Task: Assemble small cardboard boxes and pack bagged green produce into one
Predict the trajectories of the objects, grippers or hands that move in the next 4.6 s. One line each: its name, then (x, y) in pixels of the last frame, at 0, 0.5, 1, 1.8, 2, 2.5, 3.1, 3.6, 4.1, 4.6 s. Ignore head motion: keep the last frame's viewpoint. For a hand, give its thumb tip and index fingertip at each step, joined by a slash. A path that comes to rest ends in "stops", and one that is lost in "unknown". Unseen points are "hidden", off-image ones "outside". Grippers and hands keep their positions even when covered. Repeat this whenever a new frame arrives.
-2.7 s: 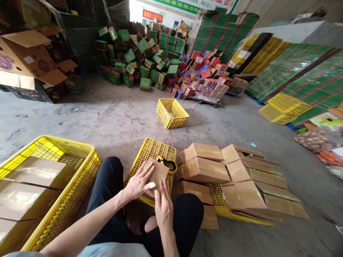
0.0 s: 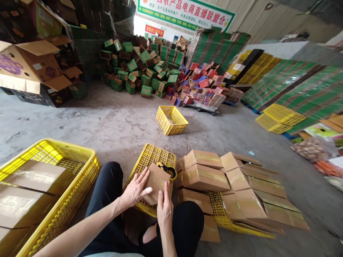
small taped brown cardboard box: (156, 184) (154, 185) (154, 190) (157, 187) (155, 190) stops
left hand: (151, 189)/(150, 170) (148, 182)/(146, 168) unknown

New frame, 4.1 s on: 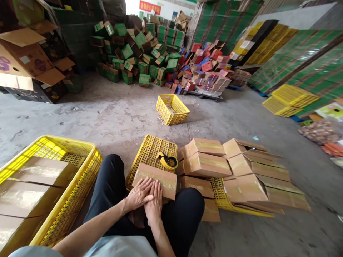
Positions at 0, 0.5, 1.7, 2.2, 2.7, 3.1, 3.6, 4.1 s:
left hand: (152, 198)/(153, 182) (145, 194)/(146, 177) (152, 187)/(151, 173) unknown
right hand: (149, 193)/(155, 182) (161, 198)/(170, 190) (158, 185)/(163, 177) (171, 182)/(175, 181) (159, 187)/(164, 174) (156, 177)/(155, 165) (148, 169)/(150, 156) (150, 190)/(155, 175)

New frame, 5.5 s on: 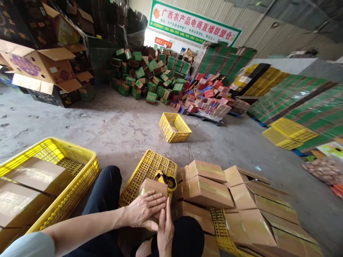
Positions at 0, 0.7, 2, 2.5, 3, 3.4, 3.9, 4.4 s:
small taped brown cardboard box: (153, 198) (152, 201) (153, 202) (140, 194) (145, 194) (147, 199) (144, 199) (145, 198)
left hand: (157, 232)/(167, 203) (138, 221)/(149, 205) (151, 198)/(154, 184) (133, 182)/(140, 177) (130, 175)/(135, 180) (140, 196)/(135, 181) (138, 216)/(141, 195) (144, 206)/(144, 188)
right hand: (162, 211)/(167, 199) (153, 219)/(161, 207) unknown

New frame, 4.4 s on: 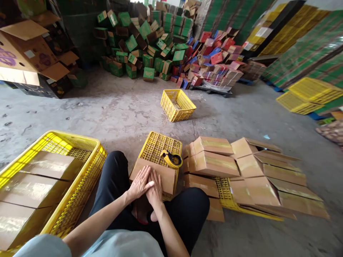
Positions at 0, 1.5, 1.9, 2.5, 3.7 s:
small taped brown cardboard box: (153, 177) (154, 177) (164, 180) (164, 176) (162, 181)
left hand: (153, 184)/(151, 169) (136, 163)/(135, 160) unknown
right hand: (147, 182)/(148, 171) (178, 182)/(176, 174) (173, 184)/(181, 174) (167, 183)/(177, 173) (168, 194)/(172, 181)

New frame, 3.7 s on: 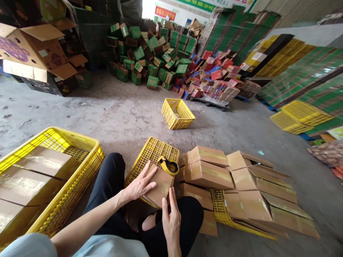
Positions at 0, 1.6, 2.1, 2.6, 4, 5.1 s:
left hand: (156, 185)/(158, 167) (155, 181)/(156, 166) (155, 181)/(156, 167) (167, 211)/(170, 187) (152, 187)/(153, 170) (161, 193)/(160, 171)

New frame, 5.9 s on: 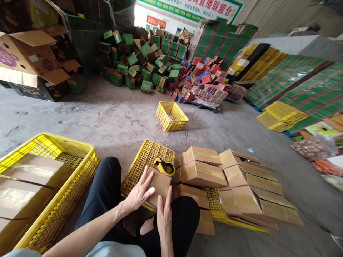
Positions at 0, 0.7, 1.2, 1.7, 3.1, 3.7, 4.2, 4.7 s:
small taped brown cardboard box: (157, 188) (150, 182) (144, 181) (148, 183) (149, 186) stops
left hand: (153, 190)/(153, 172) (139, 178)/(139, 164) (142, 180)/(138, 164) (135, 174)/(133, 164) (141, 188)/(140, 175) (161, 196)/(164, 187) (139, 192)/(141, 178) (136, 201)/(142, 185)
right hand: (160, 197)/(169, 187) (147, 191)/(158, 180) (153, 192)/(158, 184) (161, 193)/(168, 191) (159, 191)/(163, 184) (162, 195)/(165, 185) (161, 194)/(165, 185) (142, 194)/(147, 184)

